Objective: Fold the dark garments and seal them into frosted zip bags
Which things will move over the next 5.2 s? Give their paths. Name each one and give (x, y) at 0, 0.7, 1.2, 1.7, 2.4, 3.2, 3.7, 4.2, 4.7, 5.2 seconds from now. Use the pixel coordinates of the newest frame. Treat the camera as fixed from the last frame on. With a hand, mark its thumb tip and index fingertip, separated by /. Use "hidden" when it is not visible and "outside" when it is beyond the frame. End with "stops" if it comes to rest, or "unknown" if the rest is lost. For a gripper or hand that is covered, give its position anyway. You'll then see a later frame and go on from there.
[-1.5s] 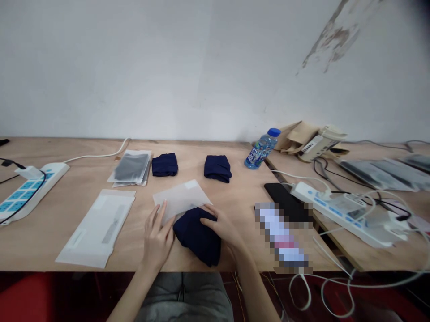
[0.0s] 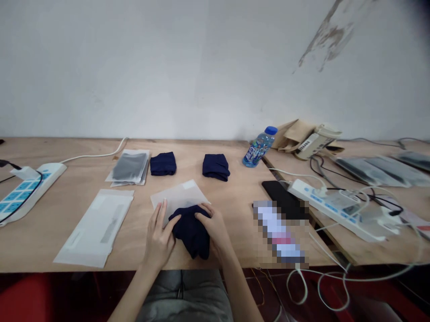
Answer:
folded navy garment: (191, 230) (192, 231) (192, 227) (187, 221) (183, 213) (183, 201) (180, 197) (183, 201) (180, 196) (177, 196)
left hand: (167, 227)/(181, 215) (167, 227)/(186, 213) (169, 227)/(184, 212) (168, 226)/(183, 212) (169, 218)/(176, 205) (171, 223)/(182, 203) (174, 221)/(183, 203) (188, 219)/(185, 196) (179, 208)/(187, 198) (180, 209)/(194, 196)
right hand: (196, 213)/(196, 202) (195, 214)/(200, 193) (195, 211)/(197, 198) (197, 212)/(194, 199) (197, 220)/(187, 210) (192, 219)/(187, 207) (184, 211)/(185, 200) (199, 217)/(198, 195) (200, 204)/(197, 205) (203, 202)/(207, 197)

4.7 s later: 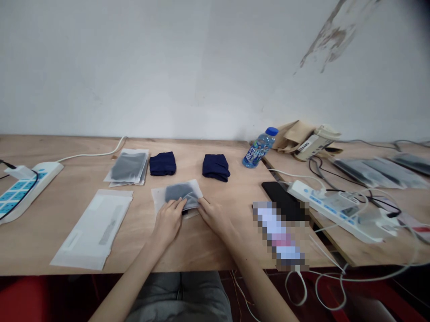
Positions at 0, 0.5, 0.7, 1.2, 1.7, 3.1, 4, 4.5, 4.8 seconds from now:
folded navy garment: (181, 197) (178, 196) (172, 205) (169, 217) (175, 223) stops
frosted zip bag: (178, 198) (176, 198) (173, 209) (173, 225) (173, 230) stops
left hand: (180, 209)/(188, 199) (181, 210)/(195, 197) (187, 219)/(199, 195) (191, 220)/(192, 199) (195, 201)/(200, 197) (192, 195)/(193, 198) stops
right hand: (201, 205)/(198, 206) (203, 203)/(207, 197) (200, 202)/(202, 198) (195, 206)/(195, 197) (194, 206)/(196, 199) (195, 219)/(194, 213) (195, 225)/(194, 221) (198, 234)/(194, 225) (196, 236)/(195, 229)

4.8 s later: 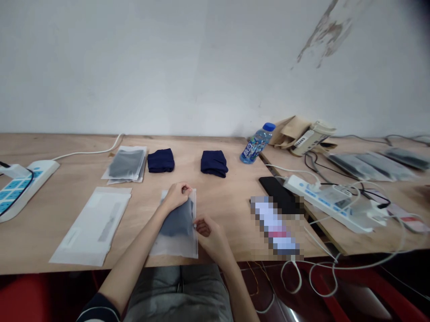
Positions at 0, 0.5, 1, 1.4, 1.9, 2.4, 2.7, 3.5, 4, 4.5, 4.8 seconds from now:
folded navy garment: (177, 220) (176, 216) (187, 229) (190, 227) (186, 229) (191, 236) (179, 172) (125, 157) stops
frosted zip bag: (175, 224) (176, 220) (189, 229) (189, 227) (188, 229) (194, 240) (180, 176) (124, 158) stops
folded navy garment: (214, 163) (214, 163) (214, 163) (214, 163) (214, 163) (214, 163) (214, 163) (214, 163) (212, 160) (188, 209) (181, 229)
left hand: (189, 190)/(191, 192) (184, 185)/(185, 187) (176, 203)/(177, 195) (185, 224)/(187, 205) (168, 214)/(165, 199) (144, 216)/(145, 203) (143, 217)/(145, 202) (143, 217)/(145, 202) (144, 217)/(145, 203) (146, 220)/(149, 207) (120, 235)/(120, 222)
right hand: (195, 230)/(193, 224) (200, 241)/(196, 239) (208, 210)/(206, 201) (195, 221)/(193, 204) (193, 210)/(197, 208) (200, 218)/(203, 216) (194, 170)/(193, 170) (178, 159)/(177, 156) (215, 170)/(212, 162) (195, 223)/(187, 209) (196, 232)/(200, 219)

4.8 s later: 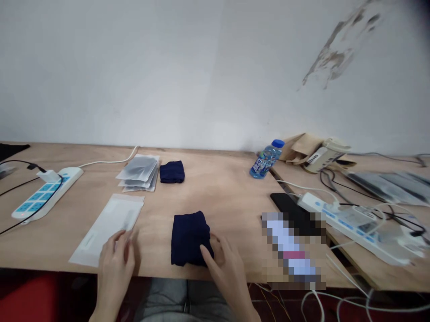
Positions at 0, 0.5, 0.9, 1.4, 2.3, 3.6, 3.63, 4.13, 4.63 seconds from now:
folded navy garment: (191, 239) (185, 240) (185, 240) (184, 239) (200, 252) (198, 245) (198, 245) (195, 242) (197, 237)
frosted zip bag: (109, 228) (110, 226) (110, 227) (110, 227) (150, 211) (183, 207) (183, 207) (181, 204) (186, 206)
left hand: (132, 241)/(132, 229) (128, 233)/(125, 230) (127, 233)/(127, 230) (122, 236)/(124, 230) (151, 229)/(156, 214) (172, 235)/(179, 226) (172, 235)/(179, 223) (170, 237)/(180, 219) (173, 235)/(183, 219)
right hand: (205, 245)/(209, 232) (194, 231)/(200, 231) (195, 231)/(197, 227) (193, 233)/(196, 225) (205, 236)/(199, 224) (203, 228)/(197, 208) (203, 228)/(197, 208) (200, 223)/(203, 202) (202, 218)/(204, 204)

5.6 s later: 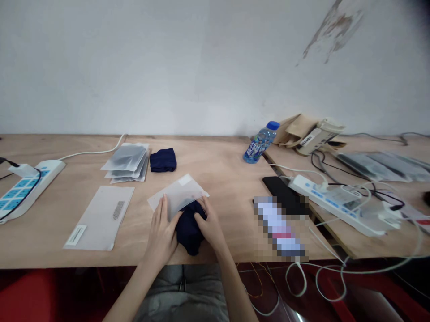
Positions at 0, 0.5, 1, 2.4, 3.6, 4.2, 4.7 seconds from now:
folded navy garment: (191, 226) (192, 222) (187, 222) (187, 209) (176, 195) (176, 194) (177, 199)
left hand: (169, 227)/(183, 210) (169, 219)/(184, 205) (168, 213)/(172, 205) (166, 214)/(170, 208) (169, 217)/(175, 210) (162, 218)/(169, 216) (165, 219)/(163, 205)
right hand: (197, 213)/(200, 190) (200, 206)/(202, 192) (185, 226)/(179, 213) (199, 221)/(186, 205) (180, 200)/(168, 189) (184, 213)/(169, 204) (194, 228)/(186, 216)

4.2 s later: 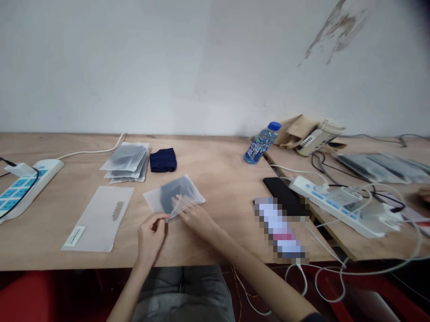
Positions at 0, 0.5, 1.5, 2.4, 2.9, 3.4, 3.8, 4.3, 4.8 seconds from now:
folded navy garment: (176, 195) (177, 199) (178, 195) (171, 207) (176, 216) (177, 220) (177, 221) (176, 221) (173, 218)
frosted zip bag: (174, 197) (174, 198) (174, 196) (170, 216) (174, 221) (175, 224) (175, 225) (175, 225) (172, 220)
left hand: (162, 219)/(169, 217) (165, 220)/(163, 206) (168, 211)/(173, 202) (189, 207)/(193, 200) (198, 194)/(199, 197) (196, 192)/(196, 195) (195, 193)/(196, 195) (193, 190)/(194, 193) (186, 185)/(186, 187)
right hand: (184, 214)/(169, 204) (194, 230)/(186, 217) (193, 199)/(193, 200) (200, 197)/(200, 191) (199, 195)/(200, 196) (198, 194)/(196, 201) (197, 195)/(196, 201) (196, 205)/(197, 213) (190, 240)/(189, 252)

